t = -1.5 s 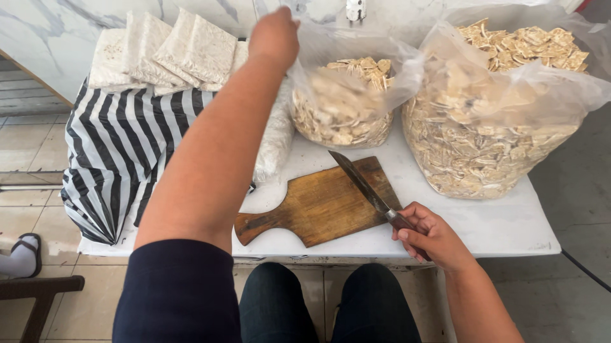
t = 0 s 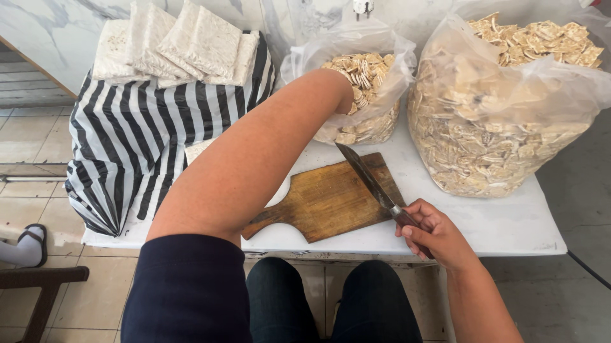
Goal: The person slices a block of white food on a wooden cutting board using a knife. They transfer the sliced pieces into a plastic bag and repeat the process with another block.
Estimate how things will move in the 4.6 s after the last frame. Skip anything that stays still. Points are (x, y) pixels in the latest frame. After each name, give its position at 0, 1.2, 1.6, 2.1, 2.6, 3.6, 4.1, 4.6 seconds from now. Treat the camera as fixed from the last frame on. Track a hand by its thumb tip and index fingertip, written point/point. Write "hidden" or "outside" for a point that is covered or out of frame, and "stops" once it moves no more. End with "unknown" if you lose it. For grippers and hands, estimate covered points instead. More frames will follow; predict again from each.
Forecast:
smaller plastic bag of slices: (355, 88) (356, 87) (356, 85) (354, 87) (354, 86) (341, 103) stops
white tempeh block: (212, 44) (212, 44) (212, 44) (212, 44) (212, 44) (212, 44) (211, 50) (238, 57)
left hand: (337, 116)/(332, 108) (335, 104)/(338, 90) (377, 83)/(384, 71) (363, 57)/(358, 53) (352, 79)/(356, 67) (355, 108)/(355, 94) (219, 61)/(179, 43) (226, 69)/(198, 54)

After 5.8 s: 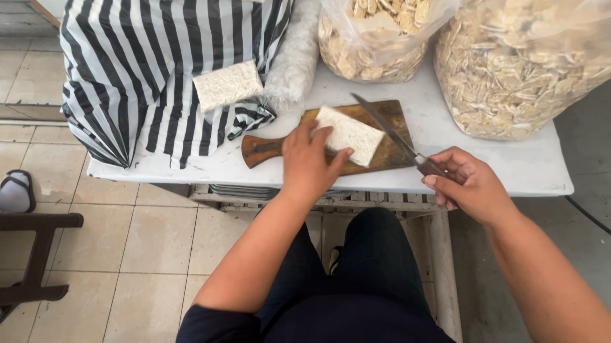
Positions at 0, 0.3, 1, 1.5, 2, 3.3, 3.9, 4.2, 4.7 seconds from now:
knife with wooden handle: (403, 145) (392, 153) (383, 151) (385, 150) (385, 151) (360, 126) (384, 142) (360, 127) (392, 150)
white tempeh block: (350, 135) (366, 139) (366, 135) (362, 135) (363, 134) (357, 129) (364, 132) stops
left hand: (347, 153)/(329, 129) (368, 164)/(349, 133) (373, 164)/(351, 128) (362, 157)/(334, 140) (370, 161)/(357, 134) stops
right hand: (427, 180)/(427, 167) (417, 184)/(416, 176) (407, 181)/(412, 176) (407, 181)/(412, 175) (408, 181)/(412, 174) (381, 149)/(387, 142) (407, 165)/(412, 156) (384, 149)/(390, 144) (421, 174)/(428, 176)

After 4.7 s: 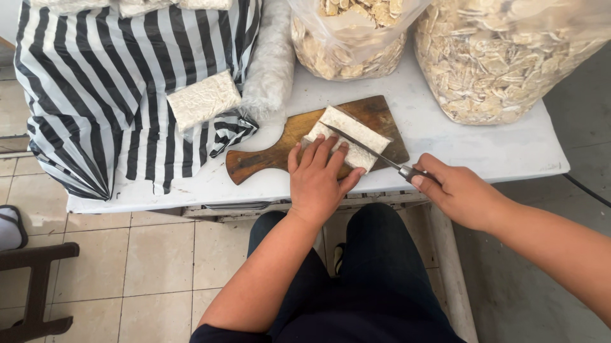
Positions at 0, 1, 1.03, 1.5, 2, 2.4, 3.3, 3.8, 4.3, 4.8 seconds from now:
knife with wooden handle: (380, 157) (373, 151) (367, 147) (381, 153) (365, 146) (370, 147) (375, 152) (400, 164) (446, 149) (398, 70)
white tempeh block: (348, 139) (347, 137) (346, 136) (348, 138) (347, 139) (349, 138) (348, 139) (345, 136) (350, 137) (368, 131)
left hand: (361, 169)/(344, 147) (360, 167)/(343, 146) (360, 167)/(343, 146) (361, 167)/(343, 146) (361, 167)/(343, 147) (361, 168)/(344, 147) (359, 167)/(342, 147) (358, 166)/(338, 145) (346, 144)/(308, 127) (364, 120)/(347, 94)
right hand: (411, 179)/(419, 180) (400, 167)/(405, 164) (396, 165)/(402, 161) (408, 169)/(419, 168) (391, 162)/(398, 159) (400, 164)/(409, 162) (401, 169)/(406, 166) (437, 185)/(448, 186) (462, 189)/(467, 182) (384, 137)/(392, 113)

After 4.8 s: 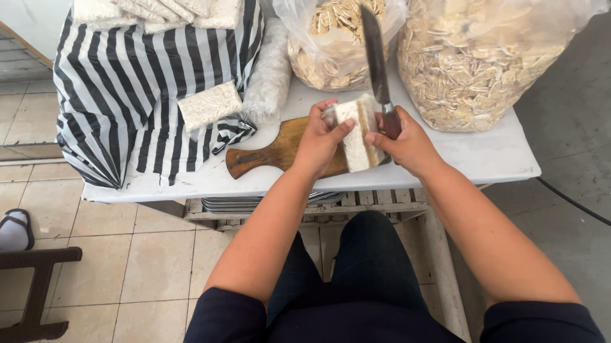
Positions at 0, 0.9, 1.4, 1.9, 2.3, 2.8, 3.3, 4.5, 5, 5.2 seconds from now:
knife with wooden handle: (380, 78) (398, 80) (408, 70) (399, 66) (398, 67) (415, 69) (439, 59) (433, 54) (437, 72) (429, 96)
white tempeh block: (355, 131) (348, 137) (356, 144) (356, 140) (353, 139) (370, 139) (379, 132) (361, 115) (324, 98) (329, 110)
white tempeh half strip: hidden hidden hidden hidden hidden (307, 110) (312, 105) (300, 135) stops
clear plastic wrapper: hidden hidden hidden hidden hidden (360, 126) (365, 122) (381, 118) (373, 137) (386, 168)
left hand: (351, 121)/(337, 100) (359, 131)/(347, 98) (366, 139)/(366, 122) (373, 132)/(363, 116) (354, 123)/(357, 110) (304, 97)/(306, 85) (338, 108)/(327, 91) (369, 134)/(357, 109) (332, 89)/(326, 80) (340, 102)/(323, 89)
right hand: (369, 136)/(376, 117) (374, 134)/(384, 113) (381, 127)/(396, 112) (376, 119)/(388, 106) (377, 122)/(389, 108) (391, 122)/(402, 110) (404, 114)/(420, 101) (391, 110)/(408, 97) (402, 131)/(416, 118) (413, 153)/(420, 139)

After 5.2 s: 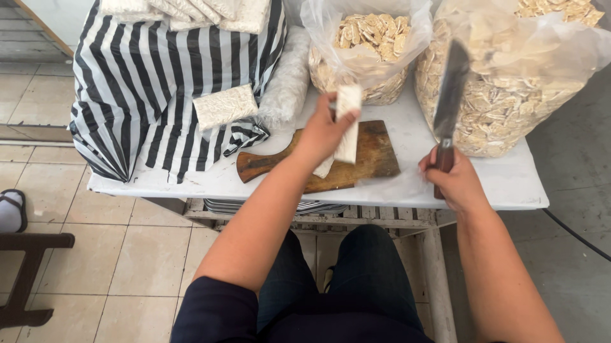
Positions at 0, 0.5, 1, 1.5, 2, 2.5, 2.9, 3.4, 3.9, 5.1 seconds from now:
knife with wooden handle: (447, 116) (437, 128) (437, 130) (434, 130) (478, 111) (401, 112) (442, 117) (348, 87) (311, 59) (403, 127)
white tempeh block: (347, 124) (356, 152) stops
white tempeh half strip: (325, 166) (345, 128) (330, 122) (343, 131) (331, 146) stops
clear plastic wrapper: (396, 184) (388, 192) (386, 193) (384, 193) (383, 162) (309, 144) (283, 120) (284, 121) (289, 115) hidden
left hand: (356, 115)/(340, 100) (354, 150)/(348, 135) (322, 142)/(321, 122) (342, 141)/(334, 126) (361, 174)/(363, 150) (302, 147)/(306, 139) (286, 123)/(284, 116) (286, 129)/(287, 119) (291, 119)/(278, 110) (316, 128)/(316, 108)
right hand: (424, 172)/(433, 159) (418, 181)/(424, 169) (416, 182)/(423, 171) (415, 182)/(421, 171) (413, 162)/(432, 153) (361, 168)/(375, 159) (391, 162)/(405, 154) (334, 147)/(341, 133) (300, 116)/(310, 103) (388, 175)/(402, 168)

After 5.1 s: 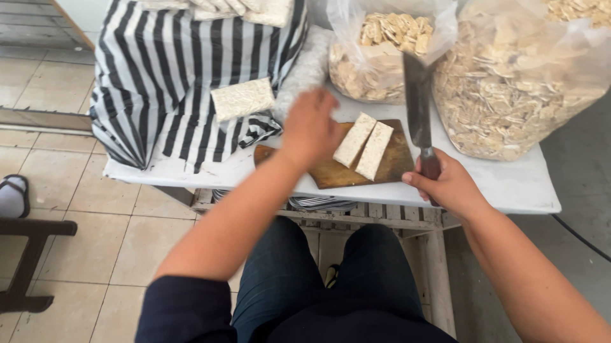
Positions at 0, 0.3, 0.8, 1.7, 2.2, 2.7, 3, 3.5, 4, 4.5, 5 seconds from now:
knife with wooden handle: (421, 129) (426, 151) (406, 176) (394, 175) (402, 174) (399, 173) (398, 170) (400, 172) (398, 171) (398, 165) (400, 173)
white tempeh block: (374, 151) (382, 146) (370, 162) (361, 159) (375, 154) (380, 152) (383, 151) (393, 148) (394, 144) (394, 149) (391, 150)
white tempeh half strip: (354, 139) (365, 128) (365, 145) (355, 144) (370, 140) (376, 139) (378, 137) (341, 138) stops
left hand: (334, 126)/(335, 106) (384, 176)/(359, 132) (349, 184)/(355, 134) (345, 184)/(339, 133) (361, 175)/(366, 133) (365, 172)/(371, 136) (369, 171)/(371, 139) (381, 161)/(381, 145) stops
right hand: (404, 175)/(417, 169) (423, 191)/(428, 182) (417, 207)/(416, 197) (410, 202)/(408, 195) (416, 200)/(414, 194) (411, 200)/(410, 194) (414, 197)/(411, 192) (417, 203)/(417, 195) (411, 200)/(411, 197) (411, 192)/(416, 184) (414, 201)/(415, 195)

